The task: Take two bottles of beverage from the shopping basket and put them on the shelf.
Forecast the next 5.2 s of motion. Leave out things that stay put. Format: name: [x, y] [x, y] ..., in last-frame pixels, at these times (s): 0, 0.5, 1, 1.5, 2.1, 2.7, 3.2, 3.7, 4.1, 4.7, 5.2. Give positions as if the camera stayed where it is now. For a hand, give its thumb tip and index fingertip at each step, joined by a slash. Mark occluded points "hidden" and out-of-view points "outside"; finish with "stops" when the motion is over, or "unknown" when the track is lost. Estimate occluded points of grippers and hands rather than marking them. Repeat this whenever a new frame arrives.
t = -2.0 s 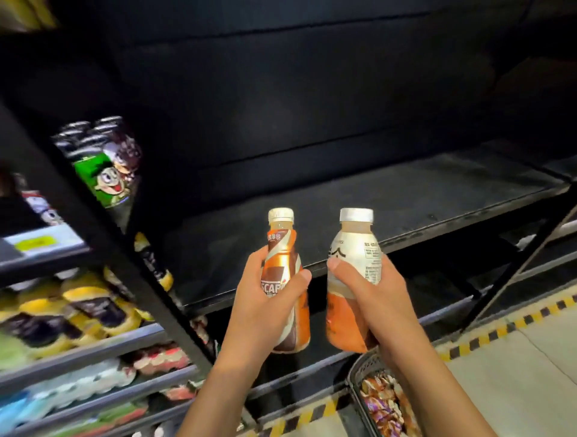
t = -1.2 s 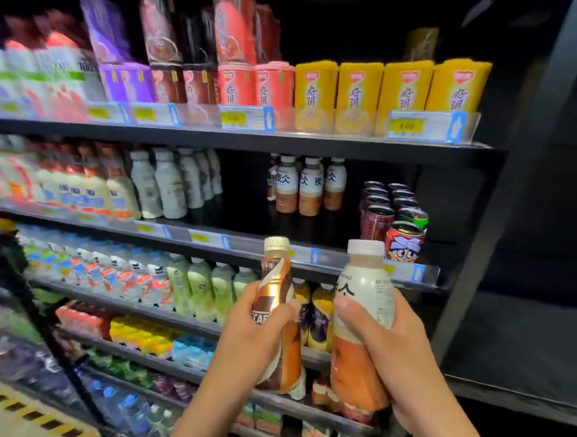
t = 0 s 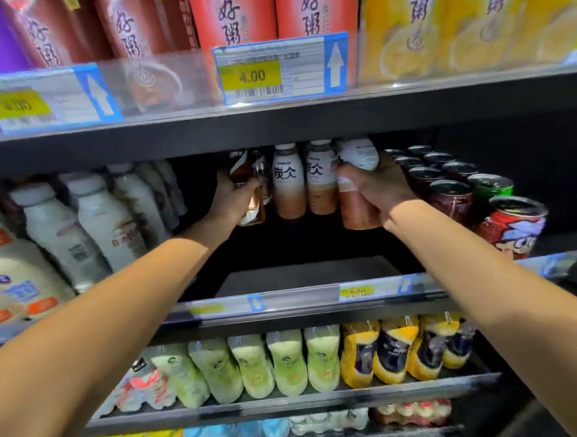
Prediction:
brown Nescafe bottle: [247, 187] [235, 182] [237, 177] [235, 177] [236, 170] stops
white and orange Tanbing coffee bottle: [359, 184] [350, 180] [350, 172] stops
left hand: [260, 176]/[241, 171] [248, 176]/[230, 171] [252, 177]/[231, 175] [251, 176]/[231, 174] [247, 186]/[241, 191] [412, 262]/[394, 267] outside outside outside outside outside
right hand: [330, 161]/[348, 159] [322, 177]/[344, 168] [330, 176]/[349, 166] [331, 175]/[350, 166] [332, 173]/[352, 178] [449, 263]/[468, 278] outside outside outside outside outside

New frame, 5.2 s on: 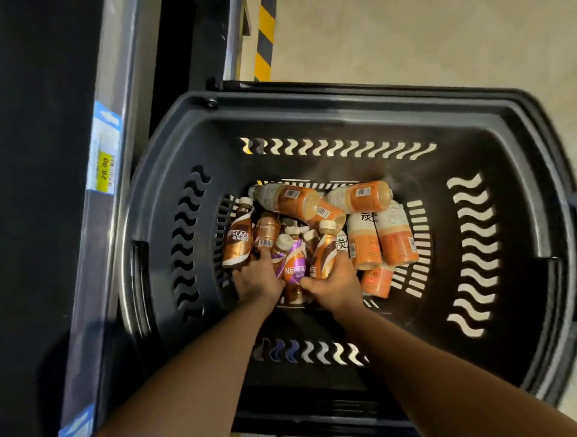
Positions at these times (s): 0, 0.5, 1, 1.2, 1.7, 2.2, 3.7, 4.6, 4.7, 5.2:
purple Nescafe bottle: [279, 259] [366, 279] hidden hidden hidden hidden hidden hidden hidden hidden
brown Nescafe bottle: [324, 253] outside hidden hidden hidden hidden hidden hidden hidden hidden
left hand: [284, 278]/[265, 249] [480, 303]/[398, 247] unknown
right hand: [298, 279]/[326, 254] outside unknown

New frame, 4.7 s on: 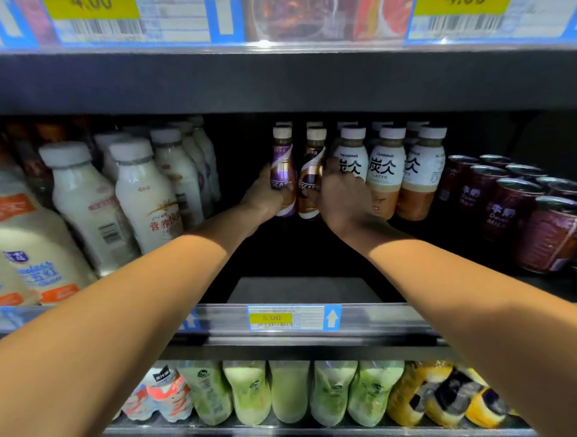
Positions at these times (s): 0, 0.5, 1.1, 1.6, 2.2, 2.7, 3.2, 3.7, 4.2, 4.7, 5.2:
left hand: [295, 188]/[283, 168] [294, 184]/[282, 162] [281, 201]/[271, 207] outside/[528, 332] outside outside outside outside outside outside outside
right hand: [318, 185]/[327, 165] [320, 180]/[326, 162] [332, 205]/[339, 203] outside unknown

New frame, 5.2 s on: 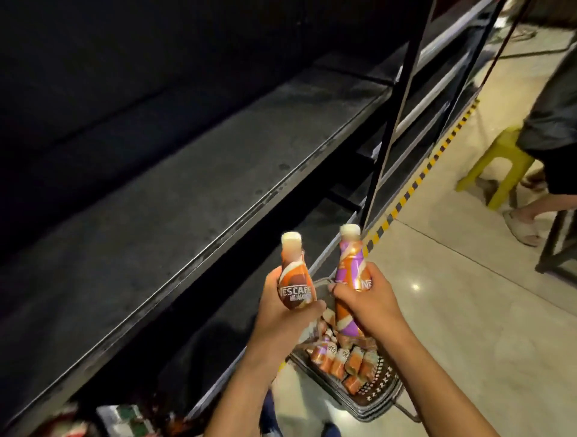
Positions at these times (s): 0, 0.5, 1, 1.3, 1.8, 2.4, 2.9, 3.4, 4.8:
brown Nescafe bottle: [297, 287] outside hidden hidden hidden hidden hidden hidden hidden
purple Nescafe bottle: [352, 281] outside hidden hidden hidden hidden hidden hidden hidden
left hand: [324, 305]/[300, 267] outside unknown
right hand: [330, 287]/[344, 274] outside unknown

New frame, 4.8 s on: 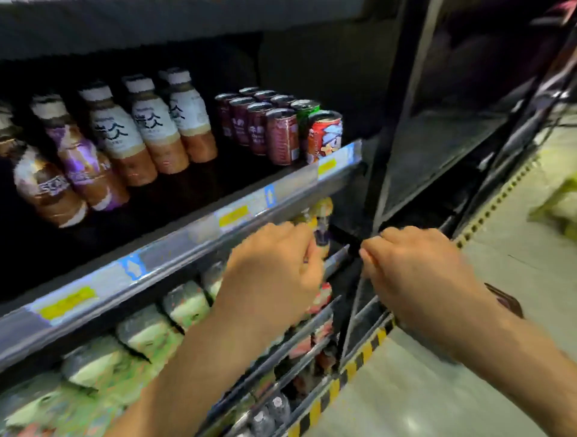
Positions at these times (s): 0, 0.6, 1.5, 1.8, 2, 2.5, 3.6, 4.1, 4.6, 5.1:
purple Nescafe bottle: hidden hidden [428, 319] [428, 319] [428, 319] [429, 318] [488, 259] [534, 216] [509, 178] [441, 158]
white and orange Tanbing coffee bottle: hidden hidden [477, 333] [477, 333] [477, 333] [475, 335] [525, 275] [569, 247] [554, 188] [474, 146]
left hand: [311, 247]/[302, 259] [493, 292]/[485, 294] [482, 289]/[476, 291] [460, 303]/[457, 304] [446, 312]/[442, 312] [435, 330]/[422, 318] [503, 264]/[486, 263] [555, 221]/[537, 220] [529, 180]/[513, 179] [467, 150]/[444, 150]
right hand: [374, 262]/[383, 273] [555, 342]/[565, 340] [515, 299]/[510, 300] [486, 312]/[486, 315] [477, 320]/[480, 324] [463, 329]/[482, 335] [515, 262]/[527, 275] [561, 235]/[569, 241] [541, 177]/[549, 176] [457, 145]/[452, 131]

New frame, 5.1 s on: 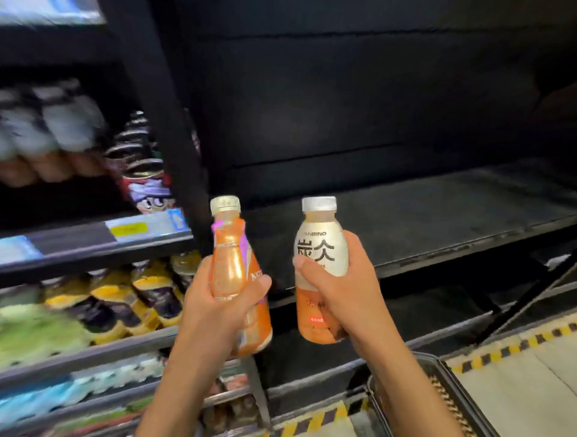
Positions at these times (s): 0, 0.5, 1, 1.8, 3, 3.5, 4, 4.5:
purple Nescafe bottle: [238, 275] outside outside outside outside outside outside hidden
white and orange Tanbing coffee bottle: [321, 270] outside outside outside outside outside stops
left hand: [279, 277]/[256, 263] outside outside outside outside outside outside [114, 382]/[85, 397]
right hand: [295, 258]/[317, 234] outside outside outside outside/[13, 132] outside/[0, 140] outside [189, 397]/[201, 429]

